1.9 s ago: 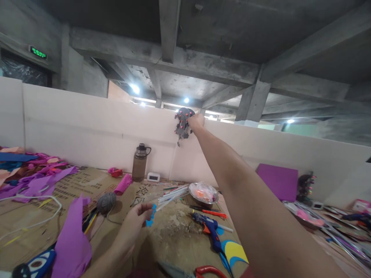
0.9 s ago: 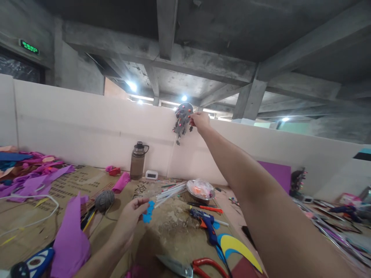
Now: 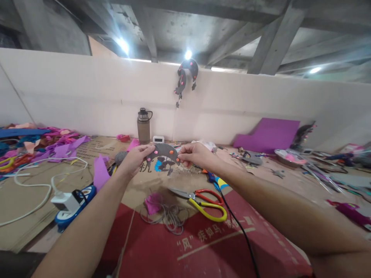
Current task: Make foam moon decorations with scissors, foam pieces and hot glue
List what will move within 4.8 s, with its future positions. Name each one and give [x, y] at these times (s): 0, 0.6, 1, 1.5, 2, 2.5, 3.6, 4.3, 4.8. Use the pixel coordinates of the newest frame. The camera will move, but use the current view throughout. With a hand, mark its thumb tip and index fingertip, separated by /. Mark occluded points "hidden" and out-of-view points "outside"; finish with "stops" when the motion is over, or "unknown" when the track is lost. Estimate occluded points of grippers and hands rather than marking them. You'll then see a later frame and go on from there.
gray foam moon with beads and dangling charms: [163, 150] [165, 151] [168, 155] [167, 152] [170, 155] [171, 154] [157, 147] [158, 150] [162, 151]
gray foam moon with beads and dangling charms: [182, 78] [182, 78] [182, 78] [182, 78] [182, 78] [182, 78] [180, 78] [178, 76] [165, 67]
gray foam moon with beads and dangling charms: [191, 67] [191, 67] [191, 67] [191, 67] [191, 67] [191, 67] [191, 67] [181, 67] [165, 59]
left hand: [156, 146]/[157, 151] [157, 148]/[158, 150] [162, 151]/[161, 155] [161, 150]/[159, 154] [164, 152]/[163, 157] [164, 151]/[163, 155] [150, 147]/[151, 148] [152, 148]/[152, 151] [152, 149]/[154, 154]
right hand: [177, 157]/[179, 159] [194, 160]/[191, 159] [194, 162]/[190, 174] [188, 164]/[182, 167] [185, 164]/[184, 174] [186, 159]/[187, 170] [180, 87]/[185, 87] [183, 76]/[185, 78] [171, 75]/[172, 76]

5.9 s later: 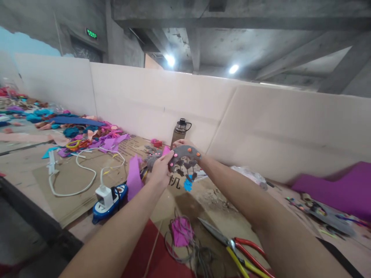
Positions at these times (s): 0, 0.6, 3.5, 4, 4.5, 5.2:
gray foam moon with beads and dangling charms: [185, 152] [189, 153] hidden hidden [249, 73] [243, 78]
left hand: [176, 151]/[175, 154] [180, 153]/[179, 155] [198, 168]/[195, 170] [197, 168]/[195, 170] [197, 172]/[196, 174] [196, 176]/[194, 177]
right hand: [174, 139]/[174, 140] [204, 152]/[203, 160] unknown

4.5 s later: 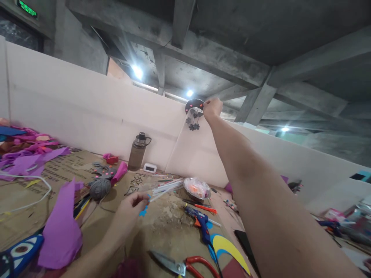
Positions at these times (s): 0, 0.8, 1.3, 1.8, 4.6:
gray foam moon with beads and dangling charms: [195, 104] [191, 107] [192, 106] hidden [176, 181]
left hand: [150, 199]/[149, 200] [149, 203]/[148, 204] [149, 202]/[149, 204] [149, 201]/[149, 202] [173, 185]/[170, 185]
right hand: [205, 104]/[202, 105] [199, 101]/[201, 105] [200, 109]/[200, 109] unknown

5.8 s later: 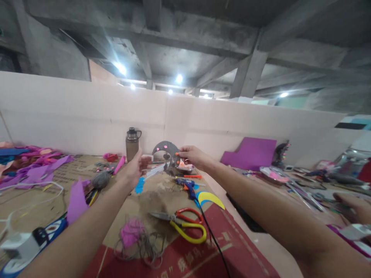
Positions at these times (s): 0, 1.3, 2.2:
gray foam moon with beads and dangling charms: [166, 148] hidden [168, 95]
left hand: [142, 149]/[150, 160] [151, 194]/[153, 200] [152, 194]/[153, 200]

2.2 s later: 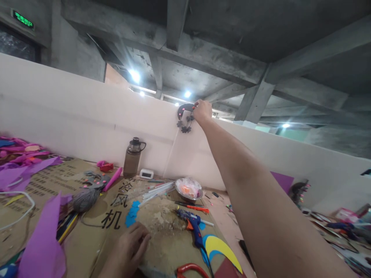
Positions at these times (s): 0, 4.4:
gray foam moon with beads and dangling charms: [185, 108] [193, 110]
right hand: [196, 107]/[194, 107] [232, 249]/[236, 256]

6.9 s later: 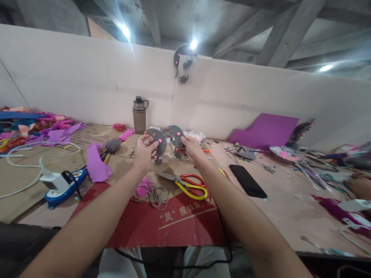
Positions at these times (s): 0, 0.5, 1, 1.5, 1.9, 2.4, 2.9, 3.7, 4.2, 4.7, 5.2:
gray foam moon with beads and dangling charms: [159, 140] [162, 143] [163, 145] [159, 143] [150, 139] [140, 122] [126, 124] [117, 139] stops
gray foam moon with beads and dangling charms: [176, 134] [178, 136] [170, 142] [163, 139] [156, 136] [146, 120] [132, 121] hidden hidden hidden hidden
left hand: [160, 141]/[149, 137] [162, 143]/[157, 140] [164, 144]/[159, 141] [145, 130]/[149, 135] [147, 135]/[147, 135] [159, 142]/[161, 146] [157, 141]/[159, 146] [155, 143]/[156, 147] unknown
right hand: [179, 137]/[179, 140] [182, 138]/[179, 141] [168, 146]/[167, 147] [163, 146]/[162, 146] [156, 144]/[156, 141] [147, 125]/[148, 124] [132, 126]/[133, 125] [159, 140]/[157, 139] [199, 151]/[198, 149] [176, 156]/[177, 154] [176, 158]/[175, 157]

